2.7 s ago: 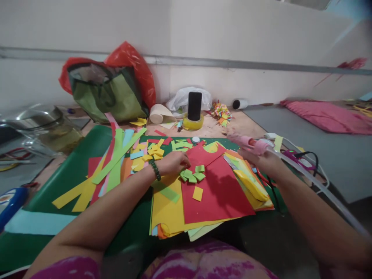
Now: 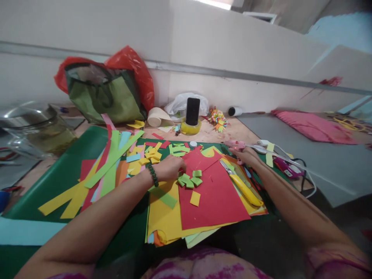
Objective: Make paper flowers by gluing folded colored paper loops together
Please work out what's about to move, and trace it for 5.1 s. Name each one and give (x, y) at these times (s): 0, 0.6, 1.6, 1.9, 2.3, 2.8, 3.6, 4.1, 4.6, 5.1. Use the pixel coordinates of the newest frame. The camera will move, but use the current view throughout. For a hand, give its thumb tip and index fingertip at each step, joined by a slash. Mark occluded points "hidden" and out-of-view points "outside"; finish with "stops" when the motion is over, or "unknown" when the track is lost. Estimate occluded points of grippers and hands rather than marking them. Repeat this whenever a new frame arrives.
left hand: (178, 171)/(184, 175) (176, 169)/(191, 157) (176, 170)/(191, 160) (177, 169)/(188, 164) (178, 170)/(189, 163) (178, 170)/(187, 166) (179, 171)/(186, 171) stops

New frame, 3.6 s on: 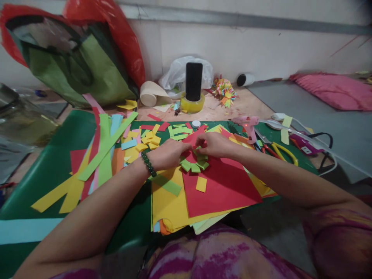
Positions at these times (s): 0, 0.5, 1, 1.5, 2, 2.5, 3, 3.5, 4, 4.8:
paper flower with green loops on a red disc: (194, 162) (194, 161) (194, 161) (194, 161) (194, 162) (194, 160) (193, 159) (190, 158) (192, 162) (193, 137)
left hand: (180, 157)/(189, 155) (179, 156)/(188, 157) (180, 155)/(188, 152) (179, 156)/(188, 154) (180, 156)/(187, 155) (179, 157)/(188, 152) (177, 155)/(191, 148) (180, 145)/(187, 143) (190, 158)/(197, 143) (194, 140)/(188, 127)
right hand: (199, 150)/(198, 147) (198, 151)/(197, 145) (196, 151)/(197, 144) (197, 148)/(198, 145) (198, 150)/(196, 140) (197, 152)/(195, 140) (200, 139)/(200, 135) (204, 156)/(202, 145) (197, 150)/(193, 140) (198, 146)/(197, 131)

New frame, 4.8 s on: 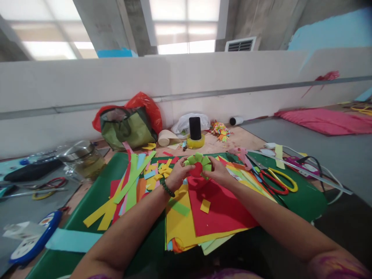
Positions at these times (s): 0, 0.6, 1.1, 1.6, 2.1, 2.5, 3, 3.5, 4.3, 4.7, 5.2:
paper flower with green loops on a red disc: (198, 165) (199, 166) (199, 168) (204, 175) (204, 179) (204, 180) (204, 180) (204, 177) (204, 180) stops
left hand: (197, 167)/(193, 158) (197, 160)/(191, 161) (199, 167)/(197, 167) (197, 167)/(196, 166) (196, 174)/(196, 173) (195, 174)/(195, 174) (199, 175)/(198, 171) (198, 176)/(198, 177) (197, 174)/(195, 175) stops

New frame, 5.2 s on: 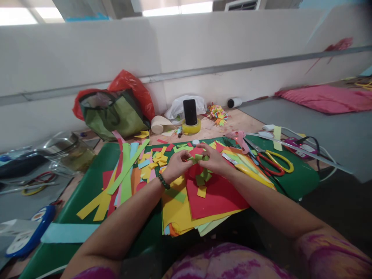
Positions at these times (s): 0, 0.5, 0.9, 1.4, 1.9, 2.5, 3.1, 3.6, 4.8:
paper flower with green loops on a red disc: (201, 167) (200, 169) (200, 163) (208, 154) (200, 167) (195, 165) (206, 175) stops
left hand: (192, 162)/(191, 161) (194, 163)/(191, 161) (194, 162)/(197, 161) (169, 141)/(169, 130) (65, 115)/(58, 103) (2, 114)/outside (132, 128)/(127, 120) (172, 125)/(174, 126) (247, 218)/(241, 200)
right hand: (200, 162)/(195, 147) (199, 164)/(194, 148) (199, 159)/(198, 143) (207, 149)/(209, 136) (199, 164)/(200, 149) (200, 164)/(199, 156) (229, 168)/(225, 166) (233, 175)/(233, 178) (249, 200)/(246, 203)

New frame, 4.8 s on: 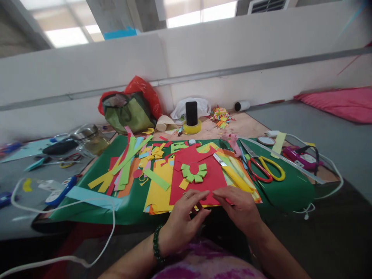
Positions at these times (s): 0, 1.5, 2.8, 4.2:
left hand: (209, 209)/(210, 194) (185, 153)/(182, 148) (185, 160)/(186, 155) (185, 160)/(186, 156)
right hand: (215, 194)/(212, 196) (228, 192)/(221, 190) (207, 160)/(195, 159) (198, 140)/(197, 142)

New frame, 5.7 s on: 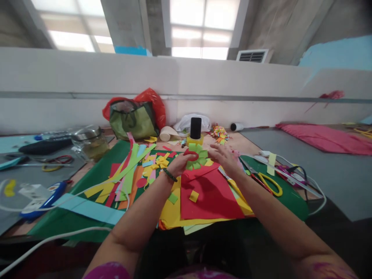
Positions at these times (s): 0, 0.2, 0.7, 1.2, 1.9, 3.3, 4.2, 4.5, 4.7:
paper flower with green loops on a red disc: (195, 156) (194, 152) (195, 155) (198, 158) (199, 157) (193, 151) (184, 147) (137, 131) (161, 134)
left hand: (199, 156)/(201, 157) (198, 153)/(199, 153) (194, 154)/(193, 150) (197, 159)/(195, 156) (197, 160)/(197, 153) (193, 154)/(191, 150) (182, 150)/(180, 146) (143, 133)/(139, 136) (165, 139)/(161, 138)
right hand: (207, 151)/(206, 146) (198, 160)/(196, 148) (200, 161)/(196, 149) (201, 151)/(203, 144) (201, 152)/(201, 145) (196, 156)/(198, 146) (202, 147)/(203, 156) (197, 156)/(201, 159) (198, 171)/(195, 162)

